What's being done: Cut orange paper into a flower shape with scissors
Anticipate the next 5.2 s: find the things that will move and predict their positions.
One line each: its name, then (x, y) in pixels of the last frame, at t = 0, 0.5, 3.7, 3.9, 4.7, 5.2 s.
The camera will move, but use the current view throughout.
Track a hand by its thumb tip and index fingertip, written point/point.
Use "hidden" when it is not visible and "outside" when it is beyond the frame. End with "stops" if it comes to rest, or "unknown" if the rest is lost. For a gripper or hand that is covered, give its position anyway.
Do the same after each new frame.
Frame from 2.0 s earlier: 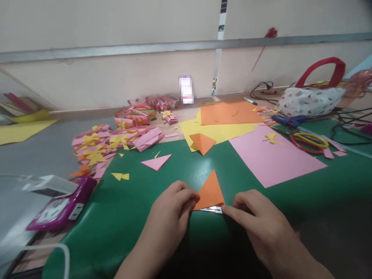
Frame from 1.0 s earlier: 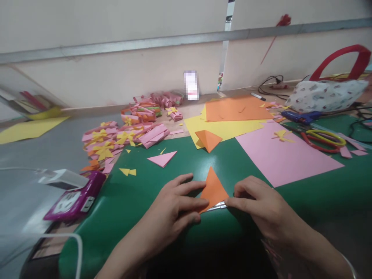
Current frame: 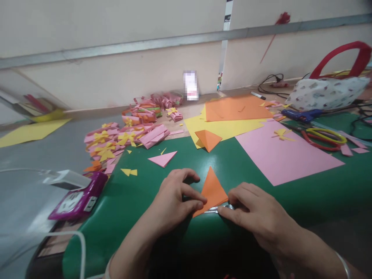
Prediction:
folded orange paper triangle: (212, 191) (212, 192) (180, 140) (180, 141) (193, 156) (184, 151)
metal craft knife: (228, 207) (262, 162) (264, 157) stops
red-handled scissors: (315, 136) (315, 136) hidden (231, 124) (213, 142) (213, 140)
left hand: (202, 203)/(209, 203) (200, 200)/(209, 205) (186, 135)/(188, 131) (183, 135)/(184, 131) (196, 140)/(197, 145) (193, 141)/(192, 143)
right hand: (233, 208)/(222, 211) (274, 172)/(259, 168) unknown

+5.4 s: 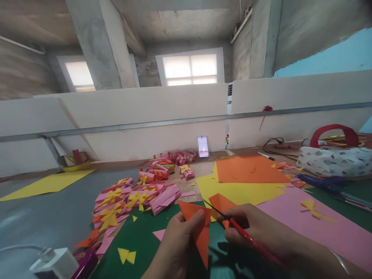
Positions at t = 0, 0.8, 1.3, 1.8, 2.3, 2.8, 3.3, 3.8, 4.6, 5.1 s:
folded orange paper triangle: (199, 227) (213, 240) (211, 236) (211, 233) (212, 235) (213, 236) (214, 237) (215, 241) stops
red-handled scissors: (235, 225) (232, 222) (232, 234) (232, 233) (232, 236) (232, 237) (233, 236) (233, 238) stops
left hand: (208, 211)/(207, 210) (224, 228)/(223, 229) (213, 214)/(212, 216) (210, 211)/(211, 213) (214, 214)/(213, 218) (214, 216)/(213, 216) (215, 215)/(215, 216) (217, 220)/(217, 221) (215, 221)/(218, 222) (216, 221)/(219, 224)
right hand: (227, 240)/(222, 238) (223, 238)/(215, 218) (228, 252)/(218, 242) (227, 254)/(229, 248) (227, 252)/(229, 246) (229, 254)/(233, 249) (228, 255)/(235, 249) (229, 257)/(232, 249) (215, 255)/(231, 249) (216, 254)/(232, 249)

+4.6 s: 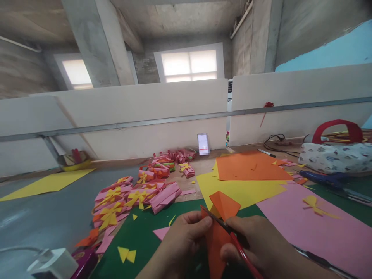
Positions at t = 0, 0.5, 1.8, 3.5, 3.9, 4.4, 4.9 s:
folded orange paper triangle: (216, 241) (216, 242) (216, 226) (206, 209) (205, 205) (195, 206) (214, 253)
red-handled scissors: (234, 237) (234, 238) (243, 208) (232, 222) (237, 220) (237, 219) (246, 208)
left hand: (216, 220)/(219, 221) (217, 219)/(220, 222) (229, 226)/(228, 225) unknown
right hand: (216, 254)/(233, 247) (217, 252)/(233, 247) (226, 221)/(225, 203) (218, 235)/(218, 215) (221, 232)/(220, 212) (220, 230)/(221, 208) (224, 205)/(225, 204)

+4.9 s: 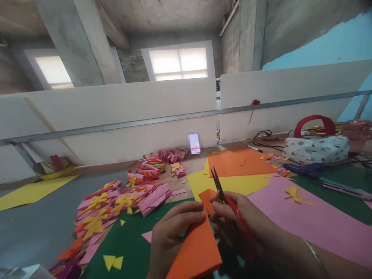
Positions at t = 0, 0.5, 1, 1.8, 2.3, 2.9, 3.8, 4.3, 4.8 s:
folded orange paper triangle: (199, 250) (205, 234) (196, 218) (187, 237) (173, 232) (206, 218) (193, 213) (196, 218) (196, 231)
red-handled scissors: (230, 204) (223, 215) (225, 214) (226, 216) (228, 208) (228, 205) (222, 223) stops
left hand: (204, 231)/(206, 220) (199, 205)/(200, 201) (207, 221)/(203, 212) (206, 222)/(204, 226) (198, 221)/(196, 215) (194, 209)/(189, 193) (204, 217)/(196, 220) (193, 210)/(189, 207) (201, 216)/(199, 224)
right hand: (209, 203)/(211, 201) (217, 235)/(209, 213) (211, 227)/(209, 204) (212, 222)/(205, 202) (209, 217)/(205, 205) (217, 220)/(210, 199) (213, 242)/(205, 217) (221, 241)/(206, 223) (230, 244)/(209, 226)

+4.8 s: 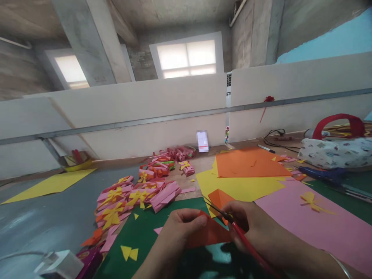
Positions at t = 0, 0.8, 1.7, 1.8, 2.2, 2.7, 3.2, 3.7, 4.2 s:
folded orange paper triangle: (208, 232) (203, 221) (201, 222) (201, 222) (201, 222) (202, 223) (204, 225) stops
left hand: (212, 219)/(210, 225) (203, 206)/(200, 215) (199, 207)/(198, 218) (199, 207)/(198, 218) (198, 207)/(198, 219) (200, 209)/(199, 221) (202, 209)/(200, 221) (206, 210)/(203, 222) (206, 210)/(205, 221)
right hand: (242, 249)/(220, 228) (223, 243)/(230, 245) (224, 248)/(242, 250) (224, 248)/(243, 250) (225, 250)/(243, 249) (225, 250)/(243, 249) (225, 250)/(242, 250) (223, 249)/(244, 251) (222, 252)/(243, 253)

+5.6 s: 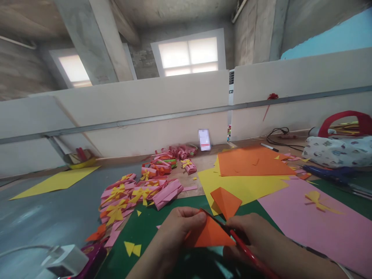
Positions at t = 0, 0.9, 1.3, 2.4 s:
folded orange paper triangle: (211, 234) (215, 245) (216, 248) (211, 223)
red-handled scissors: (235, 236) (233, 236) (233, 237) (242, 205)
left hand: (211, 215)/(209, 223) (217, 225)/(207, 238) (218, 227)/(207, 240) (215, 214)/(214, 219)
right hand: (229, 254)/(237, 252) (233, 244)/(228, 247) (232, 246)/(225, 248) (233, 224)/(229, 210)

